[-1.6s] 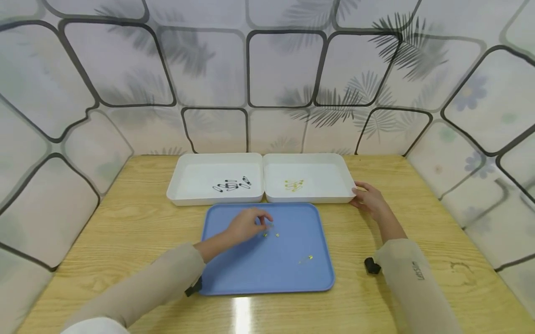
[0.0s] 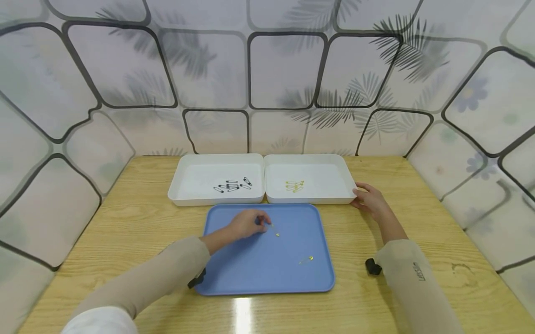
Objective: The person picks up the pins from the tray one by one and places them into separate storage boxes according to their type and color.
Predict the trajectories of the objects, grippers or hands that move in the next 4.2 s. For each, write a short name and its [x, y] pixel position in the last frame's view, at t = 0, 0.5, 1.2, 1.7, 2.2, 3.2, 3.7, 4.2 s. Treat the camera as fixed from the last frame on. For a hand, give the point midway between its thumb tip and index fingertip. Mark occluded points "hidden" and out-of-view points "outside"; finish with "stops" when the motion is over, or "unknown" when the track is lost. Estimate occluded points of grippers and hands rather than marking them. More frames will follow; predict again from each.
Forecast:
gold safety pin: hidden [268, 229] [271, 217] [275, 200] [285, 188] [288, 183] [292, 182] [294, 182]
left hand: [269, 227] [269, 228] [269, 214] [275, 200] [284, 187] [287, 178] [290, 178] [292, 178]

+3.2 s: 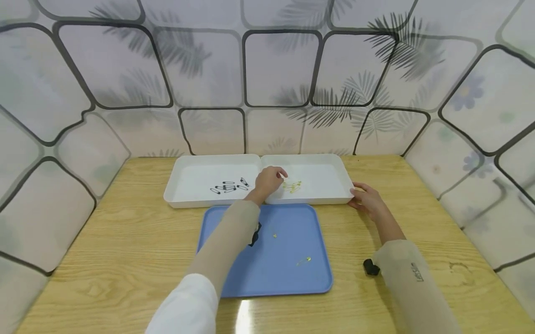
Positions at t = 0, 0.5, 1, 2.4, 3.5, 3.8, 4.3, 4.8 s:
left hand: [284, 178] [287, 178] [289, 179] [290, 195] [273, 223] stops

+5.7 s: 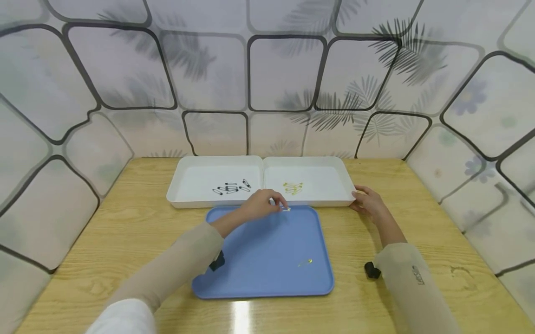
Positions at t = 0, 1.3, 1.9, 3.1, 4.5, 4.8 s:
gold safety pin: [286, 210] [298, 184] [296, 186] hidden hidden hidden
left hand: [284, 208] [293, 183] [292, 185] [292, 183] [301, 216] [300, 234]

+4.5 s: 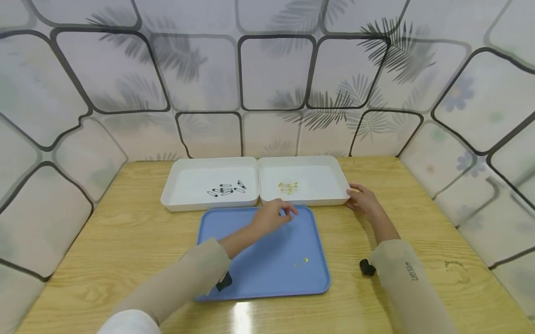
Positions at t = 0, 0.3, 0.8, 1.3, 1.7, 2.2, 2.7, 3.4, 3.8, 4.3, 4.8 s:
gold safety pin: [302, 262] [302, 262] [302, 262] [303, 260] [302, 260] [302, 264] [302, 263] [300, 247] [296, 235] [296, 220] [296, 209]
left hand: [295, 216] [294, 233] [297, 254] [302, 262] [300, 260] [298, 261] [298, 261] [296, 244] [292, 231] [291, 219] [291, 208]

